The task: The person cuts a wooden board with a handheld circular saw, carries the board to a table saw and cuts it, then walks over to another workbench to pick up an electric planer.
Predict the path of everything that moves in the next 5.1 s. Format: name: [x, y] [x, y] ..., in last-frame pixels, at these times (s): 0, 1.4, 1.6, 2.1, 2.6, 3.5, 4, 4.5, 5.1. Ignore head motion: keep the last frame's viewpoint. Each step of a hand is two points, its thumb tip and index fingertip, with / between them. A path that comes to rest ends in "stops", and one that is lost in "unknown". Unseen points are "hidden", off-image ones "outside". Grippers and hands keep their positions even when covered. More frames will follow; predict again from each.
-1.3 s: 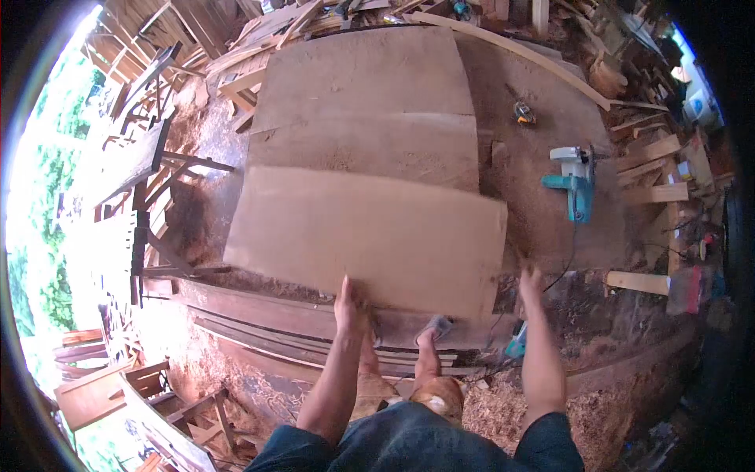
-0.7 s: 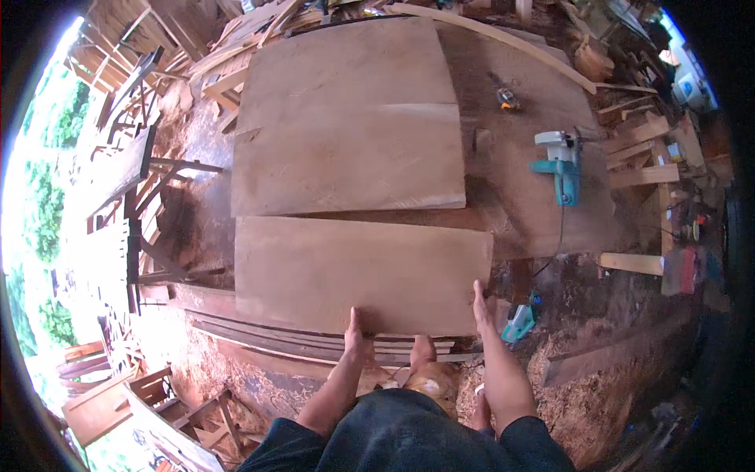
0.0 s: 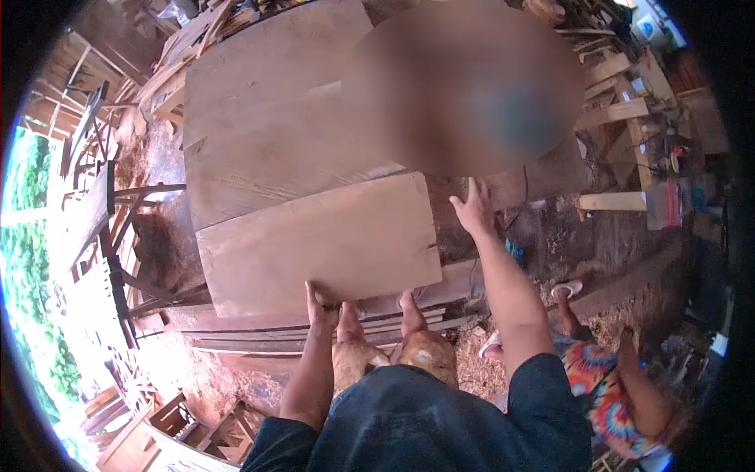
wide light wooden board: [321, 245] [345, 244] [349, 244] [358, 247] [325, 263] [238, 244] [273, 205] [270, 223] [308, 270]
left hand: [306, 283]/[322, 277] [360, 276]/[369, 282] [360, 277]/[366, 289] [367, 277]/[374, 291] [309, 297]/[315, 304] [185, 266]/[190, 261] [270, 309]/[273, 310] [237, 313]/[255, 304] [257, 305]/[276, 295]
right hand: [458, 197]/[472, 177] [472, 296]/[492, 286] [466, 311]/[479, 299] [468, 307]/[486, 296] [449, 259]/[463, 244] [423, 174]/[435, 190] [406, 135]/[423, 156] [426, 188]/[441, 194] [437, 276]/[441, 268]

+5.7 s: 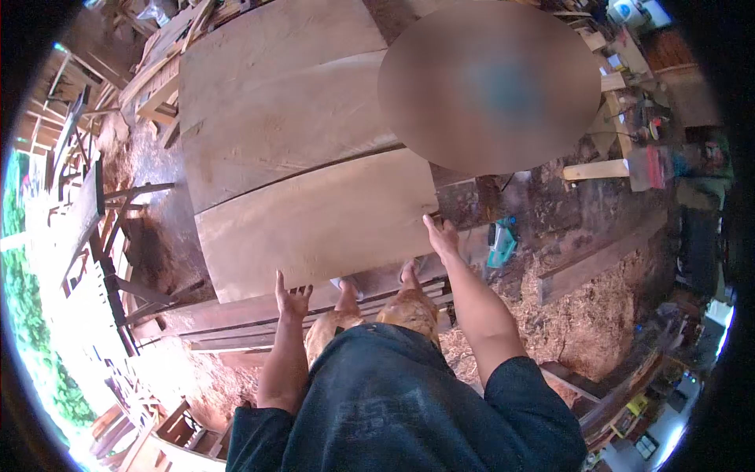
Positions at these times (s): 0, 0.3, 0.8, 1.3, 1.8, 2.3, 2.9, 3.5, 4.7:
small wood splinter: hidden hidden [429, 213] [430, 214] [430, 215] [426, 213] [399, 244] stops
left hand: [276, 272]/[288, 270] [282, 274]/[292, 276] [322, 259]/[333, 259] [321, 259]/[332, 261] [323, 260]/[334, 262] [326, 259]/[338, 264] [323, 259]/[334, 265] [354, 293]/[353, 288] [274, 274]/[282, 272]
right hand: [423, 217]/[440, 221] [430, 215]/[439, 220] [430, 214]/[438, 212] [436, 211]/[442, 210] [432, 217]/[440, 211] [427, 216]/[435, 211] [414, 243]/[425, 217] [433, 233]/[441, 237] [432, 218]/[430, 219]

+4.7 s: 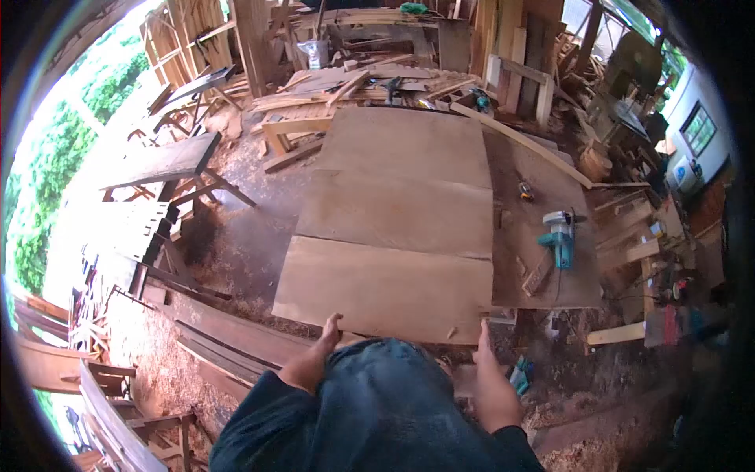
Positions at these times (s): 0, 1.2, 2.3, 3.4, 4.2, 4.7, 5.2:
left hand: [339, 314]/[343, 317] [389, 365]/[384, 364] [444, 366]/[435, 363] [318, 329]/[313, 320] [313, 332]/[293, 310] [319, 332]/[299, 311] [347, 367]/[345, 371]
right hand: [483, 323]/[478, 327] [473, 379]/[472, 379] [495, 393]/[496, 394] [450, 368]/[450, 368] [436, 360]/[435, 362] [445, 333]/[455, 319] [481, 307]/[494, 303]

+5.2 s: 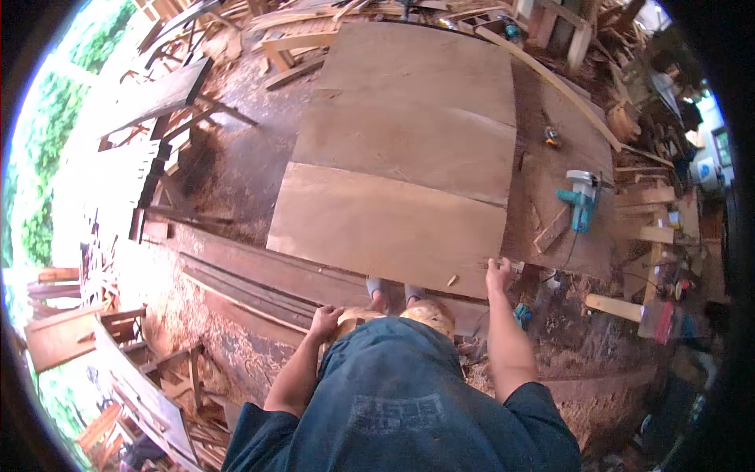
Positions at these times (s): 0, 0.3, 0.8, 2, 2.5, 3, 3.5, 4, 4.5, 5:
wide light wooden board: [387, 230] [383, 234] [388, 235] [272, 295] [227, 319] [171, 311] [142, 344] [148, 371] [134, 384] [116, 360]
left hand: [342, 312]/[340, 314] [348, 325]/[346, 329] [356, 294]/[360, 296] [265, 327]/[281, 314] [227, 364]/[236, 353] [161, 345]/[168, 339] [131, 369]/[136, 367] [142, 380]/[150, 377] [117, 371]/[118, 368] [132, 399]/[132, 405]
right hand: [488, 258]/[502, 255] [487, 254]/[491, 267] [494, 258]/[495, 264] [214, 336]/[218, 295] [162, 323]/[163, 302] [112, 282]/[120, 275] [104, 316]/[107, 312] [112, 342]/[116, 342] [105, 368]/[107, 367] [104, 310]/[105, 307]

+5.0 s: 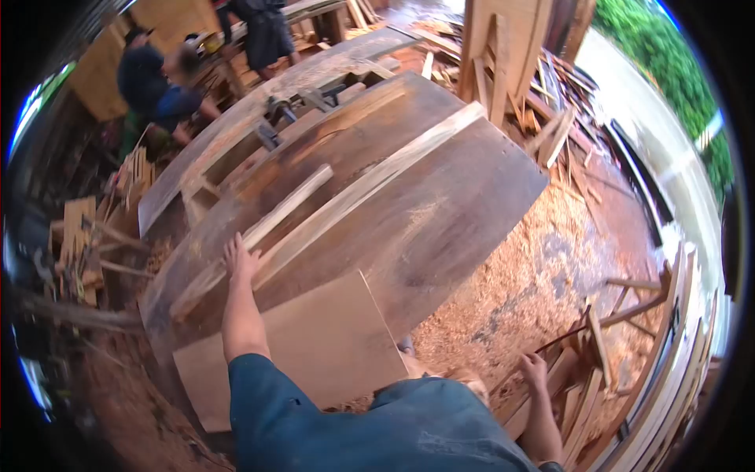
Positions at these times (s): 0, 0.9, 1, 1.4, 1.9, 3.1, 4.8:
shorter pale wood strip: [255, 236] [402, 164] [417, 157] [443, 171] [490, 203] [592, 380] hidden
longer pale wood strip: [372, 184] [372, 184] [372, 184] [372, 184] [475, 182] [575, 359] hidden
left hand: [253, 247]/[240, 234] [426, 167]/[422, 140] [434, 165]/[426, 137] [443, 188]/[440, 165] [483, 225]/[489, 197] [589, 391]/[582, 395] [511, 325]/[504, 338]
right hand: [523, 356]/[523, 355] [554, 336]/[556, 334] [546, 367]/[548, 368] [514, 405]/[514, 409] [560, 364]/[559, 362] [585, 416]/[577, 404] [575, 358]/[572, 358]

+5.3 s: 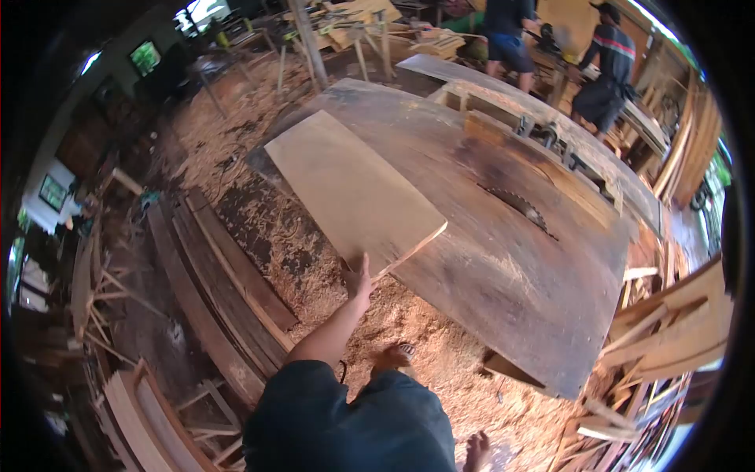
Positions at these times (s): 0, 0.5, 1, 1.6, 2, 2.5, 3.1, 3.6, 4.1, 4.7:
wide light wooden board: [354, 195] [414, 271] [459, 320] [473, 321] [470, 320] [466, 303] [472, 287] [477, 289] [473, 287] [477, 299]
left hand: [364, 253]/[351, 258] [439, 362]/[414, 351] [499, 413]/[476, 405] [485, 443]/[477, 440] outside outside outside outside outside [466, 452]/[463, 449]
right hand: [474, 440]/[479, 434] [517, 439]/[516, 437] [564, 415]/[564, 408] [545, 392]/[552, 377] [544, 391]/[551, 376] [539, 394]/[548, 379] [542, 385]/[548, 373] stops

